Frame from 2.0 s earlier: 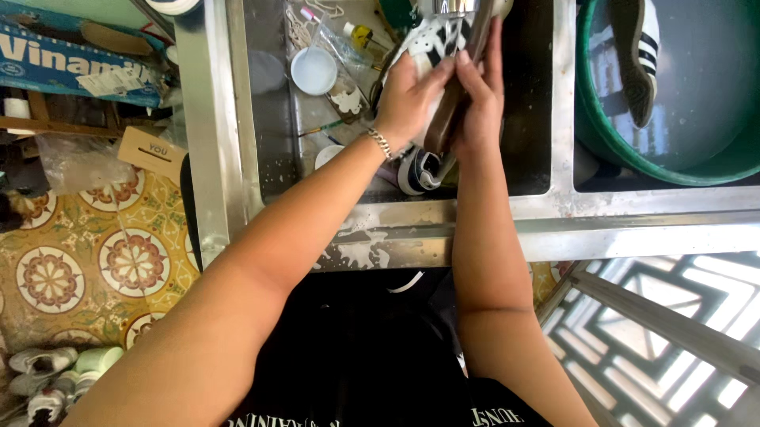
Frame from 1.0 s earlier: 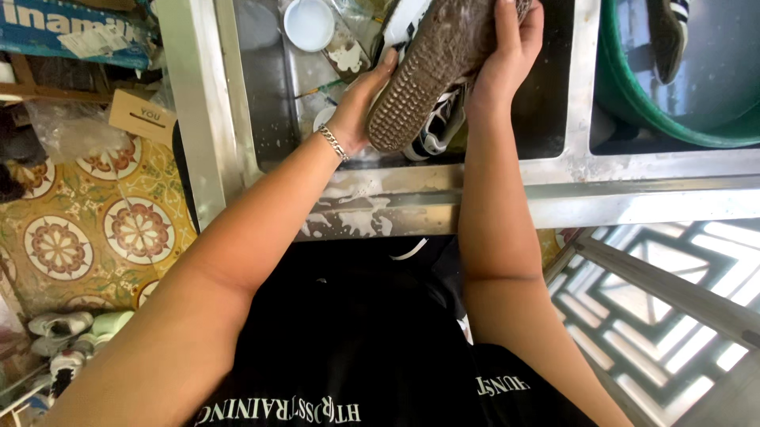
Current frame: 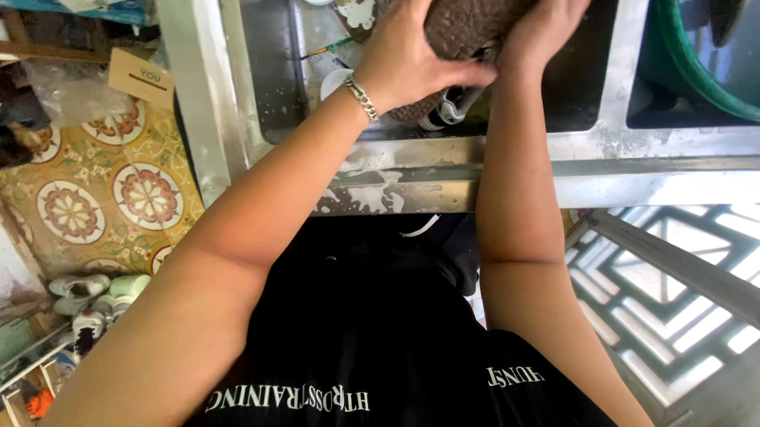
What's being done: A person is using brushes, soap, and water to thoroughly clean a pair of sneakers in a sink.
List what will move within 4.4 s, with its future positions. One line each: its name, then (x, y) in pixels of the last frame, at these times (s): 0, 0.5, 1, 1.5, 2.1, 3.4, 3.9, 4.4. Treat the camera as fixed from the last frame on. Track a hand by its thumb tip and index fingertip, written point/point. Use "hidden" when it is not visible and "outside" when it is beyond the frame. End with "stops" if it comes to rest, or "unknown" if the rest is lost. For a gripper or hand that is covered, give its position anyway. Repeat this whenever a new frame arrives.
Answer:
white sneaker with black stripes and brown sole: (461, 33) (427, 58) (432, 81) (416, 94) (414, 101) (430, 81) (443, 45) outside
yellow scrub brush: hidden hidden hidden hidden (455, 99) (511, 69) (520, 17) hidden
right hand: outside (527, 58)/(557, 40) (508, 62)/(539, 35) unknown

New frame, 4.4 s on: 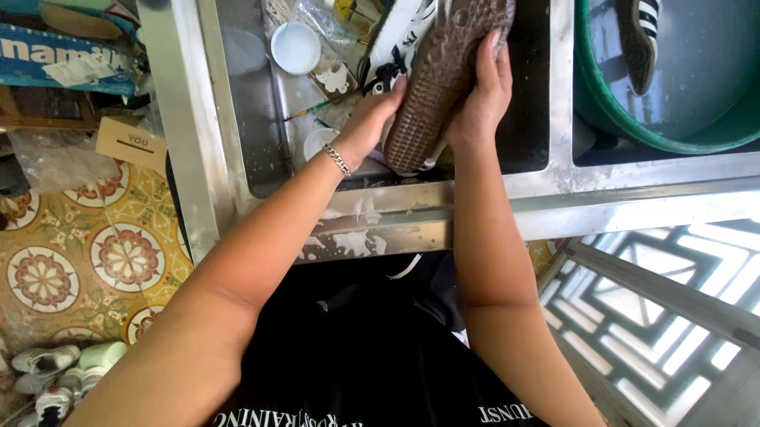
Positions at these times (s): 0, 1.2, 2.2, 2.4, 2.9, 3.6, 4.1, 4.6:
white sneaker with black stripes and brown sole: (444, 77) (446, 69) (425, 82) (421, 83) (428, 73) (433, 63) (424, 59) (430, 62)
left hand: (398, 76)/(397, 118) (400, 92)/(423, 78) outside/(403, 9) outside (428, 60)/(407, 39) (423, 68)/(422, 45) (423, 45)/(405, 43) (416, 51)/(423, 57)
right hand: (495, 41)/(490, 21) (490, 39)/(450, 31) (434, 55)/(444, 29) (425, 48)/(441, 29) (436, 41)/(449, 38) (452, 39)/(462, 32) (427, 42)/(454, 32) (447, 35)/(460, 29)

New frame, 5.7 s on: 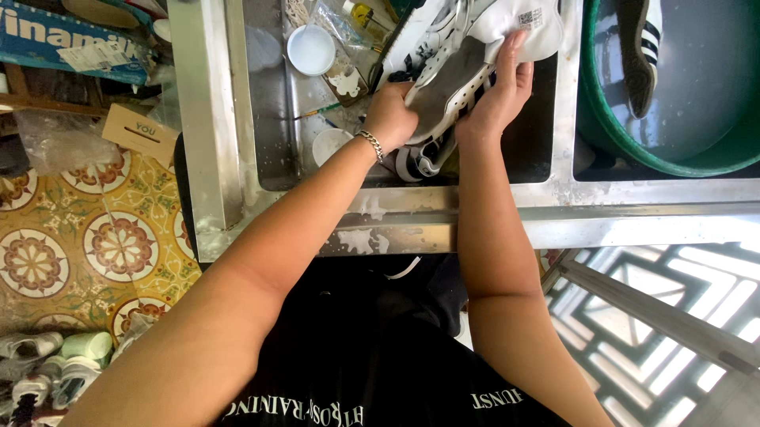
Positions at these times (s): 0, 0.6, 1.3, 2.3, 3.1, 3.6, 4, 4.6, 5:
white sneaker with black stripes and brown sole: (465, 69) (507, 86) (453, 95) (453, 105) (743, 73) (694, 77) (681, 84) stops
blue and white sneaker with navy sole: (425, 158) (425, 158) (425, 158) (425, 158) (425, 158) (425, 158) (425, 158) (415, 154) (383, 130)
left hand: (408, 112)/(425, 112) (441, 99)/(455, 78) (456, 46)/(441, 21) (421, 55)/(421, 37) (433, 14)/(436, 16) unknown
right hand: (519, 39)/(513, 26) (535, 100)/(550, 81) (472, 138)/(470, 116) (500, 131)/(459, 138) (687, 95)/outside (627, 119)/(704, 90) (643, 73)/(646, 65) (414, 163)/(428, 168) (415, 120)/(404, 140)

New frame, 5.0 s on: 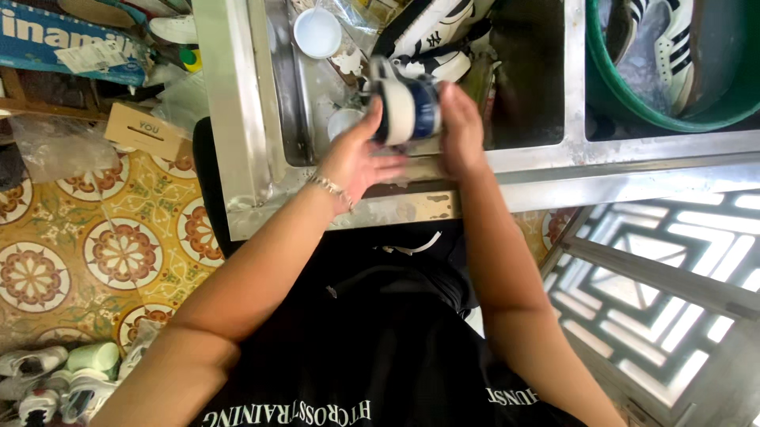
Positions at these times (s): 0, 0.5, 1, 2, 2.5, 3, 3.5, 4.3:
yellow scrub brush: (472, 88) (472, 88) (467, 93) (455, 109) (478, 134) (449, 128) (405, 169) (478, 133)
blue and white sneaker with navy sole: (404, 104) (348, 43) (322, 46) (361, 83) (421, 166) (413, 173) (425, 168) (419, 167)
left hand: (378, 109)/(384, 116) (345, 116)/(300, 55) (326, 105)/(269, 64) (345, 150)/(305, 98) (404, 210)/(383, 151) (403, 211)/(388, 158) (400, 213)/(384, 162) (407, 209)/(382, 154)
right hand: (442, 88)/(429, 110) (443, 102)/(456, 106) (442, 124)/(445, 126) (461, 117)/(457, 88) (467, 144)/(472, 138) (443, 146)/(447, 161) (432, 161)/(426, 175) (466, 142)/(472, 147)

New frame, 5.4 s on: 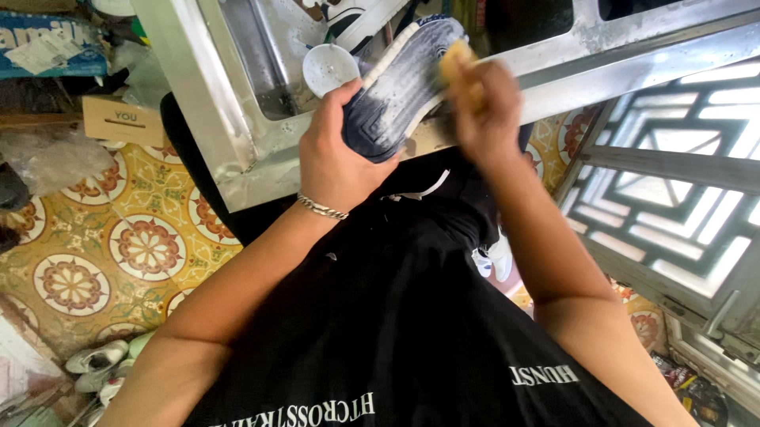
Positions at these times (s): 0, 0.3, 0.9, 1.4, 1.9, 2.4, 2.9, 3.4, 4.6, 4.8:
yellow scrub brush: (462, 74) (421, 83) (393, 68) (361, 160) (455, 84) (447, 81) (398, 86) (467, 33) (356, 47) (341, 49)
blue and white sneaker with navy sole: (401, 89) (401, 96) (395, 98) (401, 84) (402, 96) (404, 93) (397, 105) (397, 102) (255, 89) (261, 92)
left hand: (402, 146)/(358, 85) (417, 160)/(360, 90) (405, 156)/(355, 93) (393, 145)/(348, 101) (400, 148)/(357, 100) (397, 153)/(357, 102) (383, 168)/(346, 112) (385, 171)/(344, 115) (283, 159)/(227, 115) (292, 161)/(227, 107)
right hand: (437, 95)/(447, 119) (416, 114)/(424, 124) (396, 103)/(403, 118) (381, 158)/(379, 156) (440, 109)/(449, 106) (435, 110)/(441, 116) (424, 85)/(423, 109) (442, 52)/(449, 76) (336, 103)/(334, 87) (334, 77)/(338, 55)

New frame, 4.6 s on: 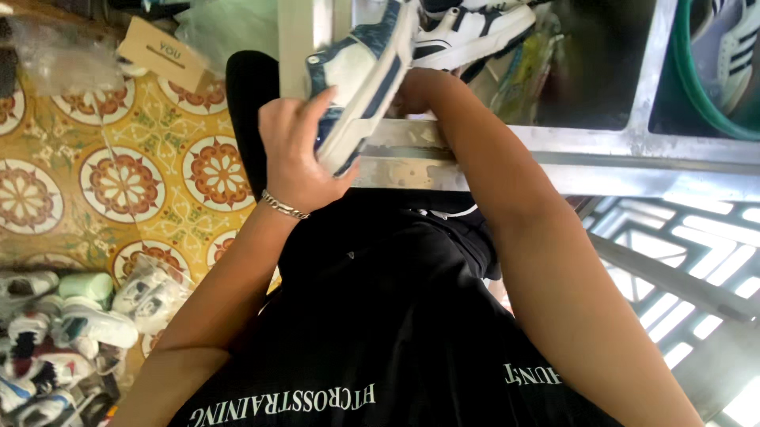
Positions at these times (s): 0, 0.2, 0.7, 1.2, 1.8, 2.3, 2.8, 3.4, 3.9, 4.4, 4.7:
yellow scrub brush: (446, 75) (431, 71) (466, 88) (424, 113) (402, 121) (433, 82) (464, 53) (463, 61) (524, 96) (505, 102) (497, 106)
blue and white sneaker with navy sole: (366, 81) (367, 85) (417, 95) (409, 86) (412, 69) (399, 77) (405, 81) (402, 82) (426, 117) stops
left hand: (359, 151)/(333, 94) (362, 156)/(337, 87) (428, 182)/(411, 101) (416, 158)/(406, 77) (404, 142)/(393, 65) (408, 150)/(394, 65) (407, 156)/(392, 65) (395, 152)/(384, 65) (392, 186)/(412, 122) (436, 166)/(453, 103) (434, 166)/(455, 103)
right hand: (398, 114)/(397, 99) (417, 93)/(422, 74) (471, 102)/(455, 70) (417, 135)/(439, 91) (399, 141)/(412, 104) (421, 104)/(439, 70) (438, 88)/(458, 55) (441, 85)/(462, 60) (508, 112)/(526, 91) (488, 117)/(508, 90) (481, 121)/(499, 99)

